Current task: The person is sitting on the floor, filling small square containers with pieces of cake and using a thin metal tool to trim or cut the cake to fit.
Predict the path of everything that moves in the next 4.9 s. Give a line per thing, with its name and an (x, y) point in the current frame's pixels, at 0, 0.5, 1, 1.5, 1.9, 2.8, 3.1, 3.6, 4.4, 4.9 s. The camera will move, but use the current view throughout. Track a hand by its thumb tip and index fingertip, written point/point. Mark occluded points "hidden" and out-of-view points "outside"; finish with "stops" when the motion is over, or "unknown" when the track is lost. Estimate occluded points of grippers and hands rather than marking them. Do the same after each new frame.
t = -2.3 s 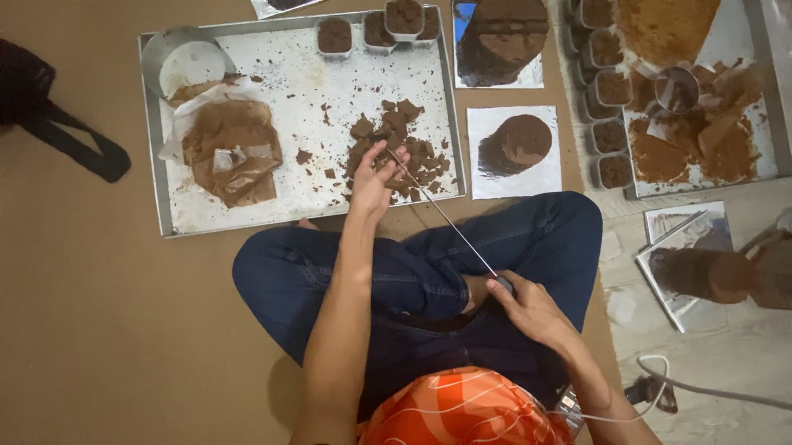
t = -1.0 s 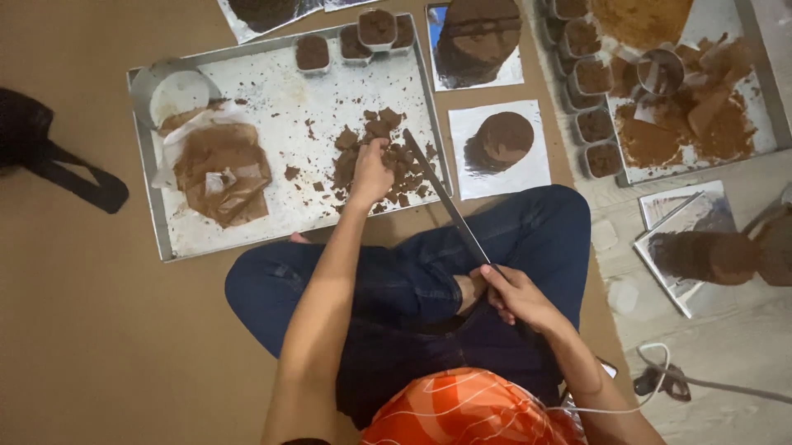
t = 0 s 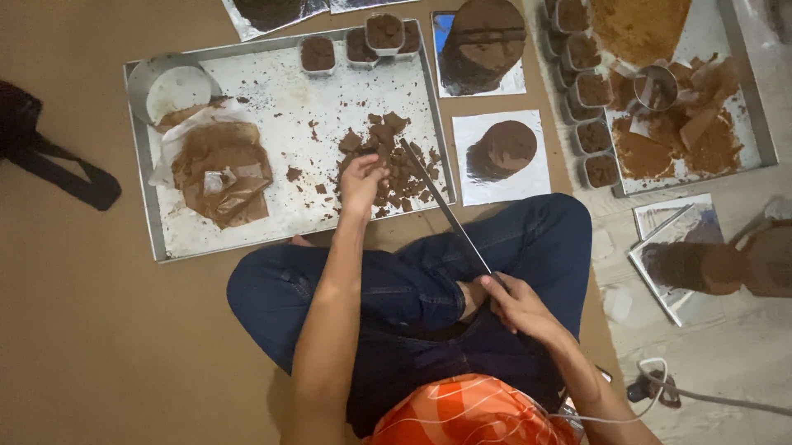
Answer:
long thin knife with dark handle: (454, 222) (446, 228) (446, 227) (449, 230) (449, 235) (484, 222) (470, 205) (464, 215) (442, 224) (441, 223)
chocolate cake chunk: (395, 122) (395, 122) (395, 122) (395, 122) (395, 122) (391, 120) (389, 108) (386, 159) (380, 161) (382, 165)
left hand: (385, 174)/(375, 159) (385, 174)/(372, 145) (383, 171)/(366, 149) (387, 178)/(374, 150) (391, 182)/(375, 148) (394, 134)/(388, 118) (400, 104)/(372, 98) (371, 150)/(363, 150) (394, 166)/(391, 156) (394, 171)/(384, 163)
right hand: (482, 277)/(486, 301) (484, 283)/(487, 285) (486, 286)/(486, 292) (490, 288)/(493, 309) (490, 290)/(488, 291) (509, 268)/(511, 291) (506, 270)/(504, 287) (500, 277)/(492, 281) (483, 284)/(481, 284) (475, 277)/(479, 294)

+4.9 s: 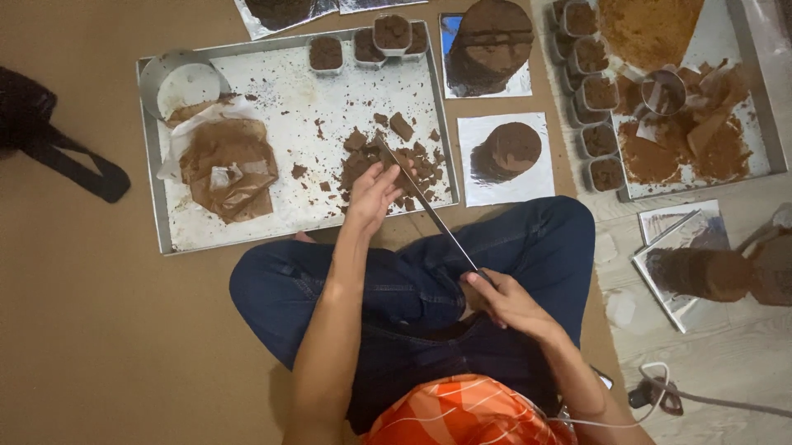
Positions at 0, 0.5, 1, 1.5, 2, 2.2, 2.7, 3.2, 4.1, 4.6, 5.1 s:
long thin knife with dark handle: (438, 220) (453, 217) (455, 228) (464, 226) (457, 232) (461, 228) (462, 221) (443, 230) (459, 221) (452, 225) (448, 229)
left hand: (394, 168)/(385, 160) (393, 171)/(387, 158) (392, 178)/(384, 157) (392, 177)/(377, 149) (385, 178)/(370, 149) (387, 181)/(373, 148) (383, 173)/(369, 152) (384, 171)/(369, 150) (378, 180)/(371, 149) (385, 172)/(378, 155) (386, 168)/(378, 148)
right hand: (470, 274)/(474, 291) (488, 280)/(485, 295) (502, 285)/(501, 281) (509, 280)/(508, 277) (506, 287)/(507, 282) (517, 282)/(518, 275) (505, 280)/(501, 277) (484, 288)/(482, 286) (497, 285)/(493, 291) (494, 286)/(490, 287) (483, 288)/(480, 288)

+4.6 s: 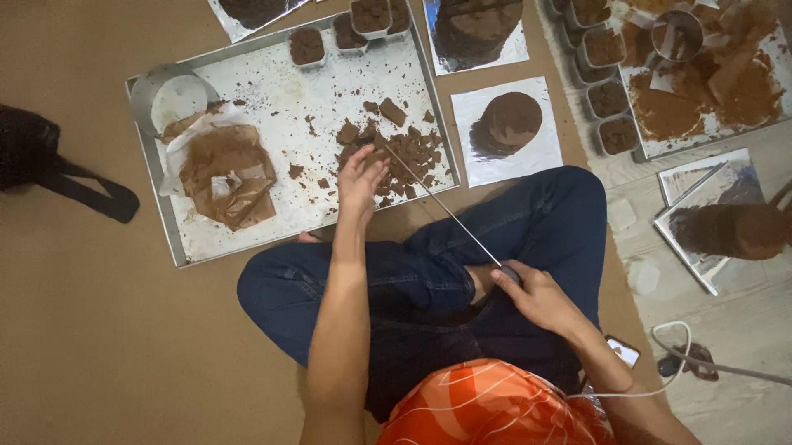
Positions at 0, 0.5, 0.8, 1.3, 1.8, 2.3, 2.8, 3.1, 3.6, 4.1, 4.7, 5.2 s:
long thin knife with dark handle: (449, 213) (444, 218) (445, 213) (444, 216) (442, 220) (469, 201) (495, 189) (486, 185) (452, 215) (433, 220) (449, 212) (452, 224)
oblong chocolate cake chunk: (392, 111) (392, 111) (392, 111) (392, 111) (392, 111) (392, 111) (397, 110) (389, 102) (385, 148) (380, 157) (374, 161) (375, 162)
left hand: (378, 164)/(370, 147) (378, 159)/(368, 140) (380, 166)/(366, 144) (382, 164)/(368, 142) (380, 165)/(363, 138) (382, 153)/(376, 115) (388, 120)/(396, 110) (390, 96)/(385, 93) (388, 144)/(389, 139) (373, 158)/(379, 150) (389, 165)/(381, 152) (388, 165)/(386, 156)
right hand: (495, 273)/(494, 273) (483, 276)/(483, 275) (488, 276)/(489, 273) (491, 272)/(491, 270) (489, 277)/(489, 273) (506, 261)/(511, 289) (527, 243)/(527, 270) (522, 249)/(511, 268) (495, 274)/(489, 275) (474, 277)/(475, 280) (492, 274)/(490, 289) (496, 277)/(495, 276)

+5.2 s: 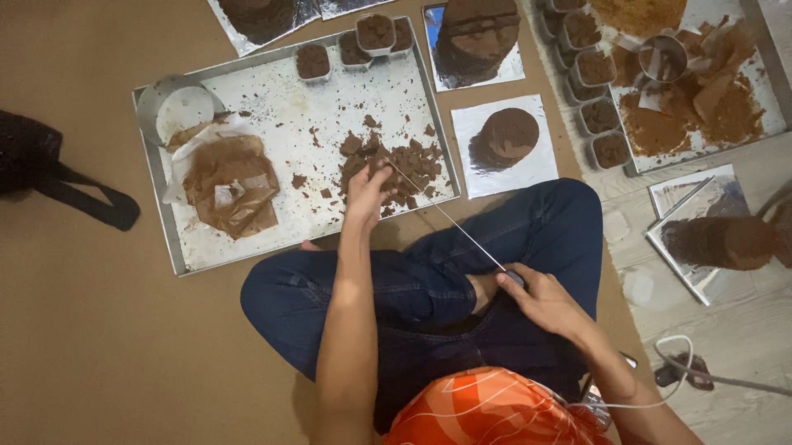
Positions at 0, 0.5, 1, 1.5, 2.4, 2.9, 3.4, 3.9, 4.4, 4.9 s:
oblong chocolate cake chunk: (377, 166) (369, 164) (371, 162) (373, 161) (366, 163) (373, 150) (375, 152) (375, 153) (374, 156) (375, 159)
left hand: (391, 169)/(388, 160) (383, 167)/(377, 154) (381, 164)/(377, 151) (376, 161)/(376, 149) (376, 167)/(361, 154) (383, 166)/(379, 155) (385, 168)/(381, 160) (383, 166)/(378, 153) (385, 175)/(380, 162) (387, 177)/(382, 155)
right hand: (500, 275)/(499, 276) (503, 272)/(501, 274) (494, 275)/(491, 275) (483, 278)/(481, 281) (495, 274)/(495, 293) (489, 276)/(487, 278) (489, 276)/(488, 278) (484, 277)/(482, 281) (495, 281)/(494, 288) (510, 275)/(512, 271)

